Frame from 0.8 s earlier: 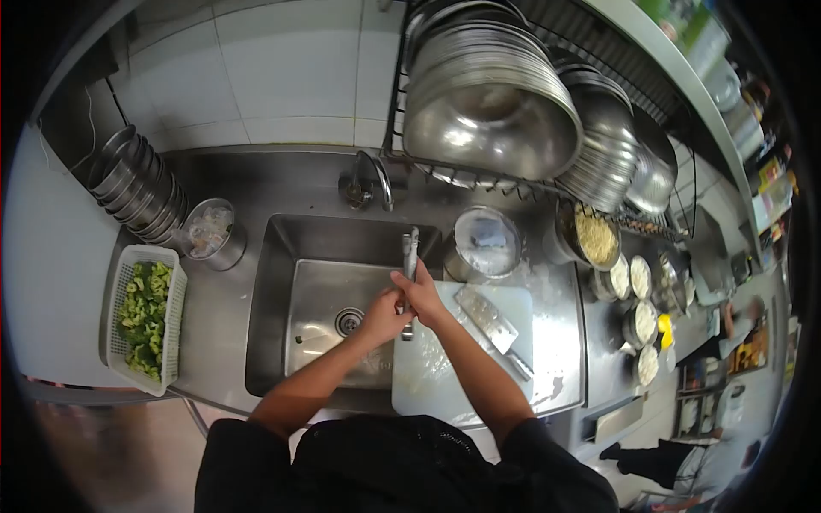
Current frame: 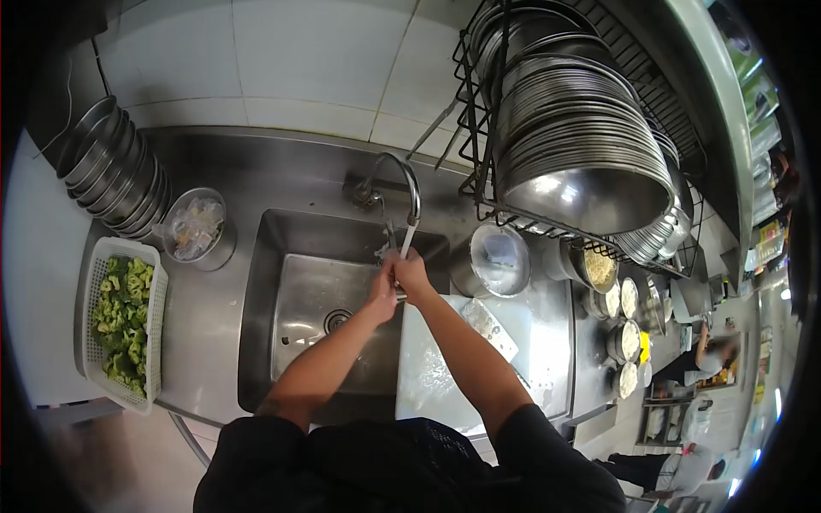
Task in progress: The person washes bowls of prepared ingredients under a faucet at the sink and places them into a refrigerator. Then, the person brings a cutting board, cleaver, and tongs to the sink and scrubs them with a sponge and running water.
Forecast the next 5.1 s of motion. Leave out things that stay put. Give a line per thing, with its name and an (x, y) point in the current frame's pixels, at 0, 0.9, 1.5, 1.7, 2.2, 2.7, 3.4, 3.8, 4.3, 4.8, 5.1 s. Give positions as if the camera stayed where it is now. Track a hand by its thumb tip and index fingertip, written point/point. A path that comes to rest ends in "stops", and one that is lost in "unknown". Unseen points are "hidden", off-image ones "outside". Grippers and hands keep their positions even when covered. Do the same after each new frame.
metal tongs: (394, 263) (425, 295) (511, 291) (511, 292) (425, 303) (428, 293) (427, 279) (410, 264) (402, 274) (307, 277) (343, 136)
left hand: (392, 253)/(401, 256) (404, 249)/(403, 252) (414, 269)/(413, 272) (406, 262)/(408, 264) (401, 245)/(407, 250) (403, 257)/(408, 263) (409, 253)/(408, 258) (415, 262)/(419, 264) (411, 243)/(412, 249) (318, 296)/(306, 247) (329, 175)/(341, 138)
right hand: (394, 250)/(394, 248) (428, 279)/(419, 291) (517, 299)/(520, 291) (522, 296)/(526, 300) (429, 299)/(422, 306) (427, 288)/(420, 293) (438, 317)/(443, 282) (416, 300)/(430, 265) (409, 280)/(405, 279) (392, 241)/(389, 239) (386, 226)/(395, 234)

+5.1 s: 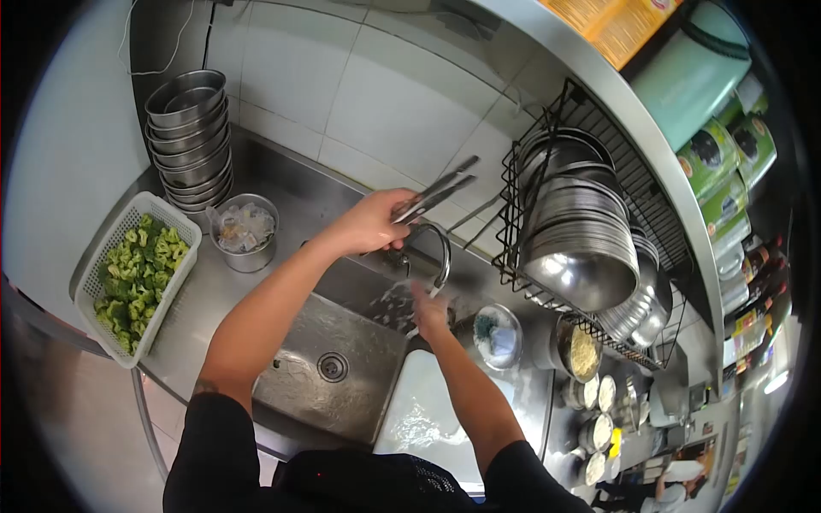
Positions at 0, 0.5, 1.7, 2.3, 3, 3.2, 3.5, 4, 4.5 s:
metal tongs: (423, 201) (450, 165) hidden hidden hidden hidden hidden hidden hidden
steel cleaver: (486, 399) (486, 399) (490, 414) (488, 425) (490, 444) (492, 450) (489, 453) (501, 453) (504, 450)
light blue sponge: (503, 340) (503, 340) (503, 340) (506, 344) (458, 422) (453, 398) (449, 396) (463, 417) (460, 426)
left hand: (406, 226)/(420, 202) (440, 170)/(459, 164) (472, 323)/(470, 319) (502, 335)/(511, 331) (452, 415)/(462, 415) (451, 398)/(458, 397) (448, 392)/(452, 391) (452, 417)/(467, 418) (453, 424)/(464, 425)
right hand: (414, 284)/(420, 294) (415, 320)/(417, 324) (474, 449)/(479, 441) (443, 449)/(454, 442) (449, 459)/(454, 450) (446, 465)/(451, 458) (446, 469)/(451, 458) (465, 460)/(460, 457) (468, 459)/(463, 460)

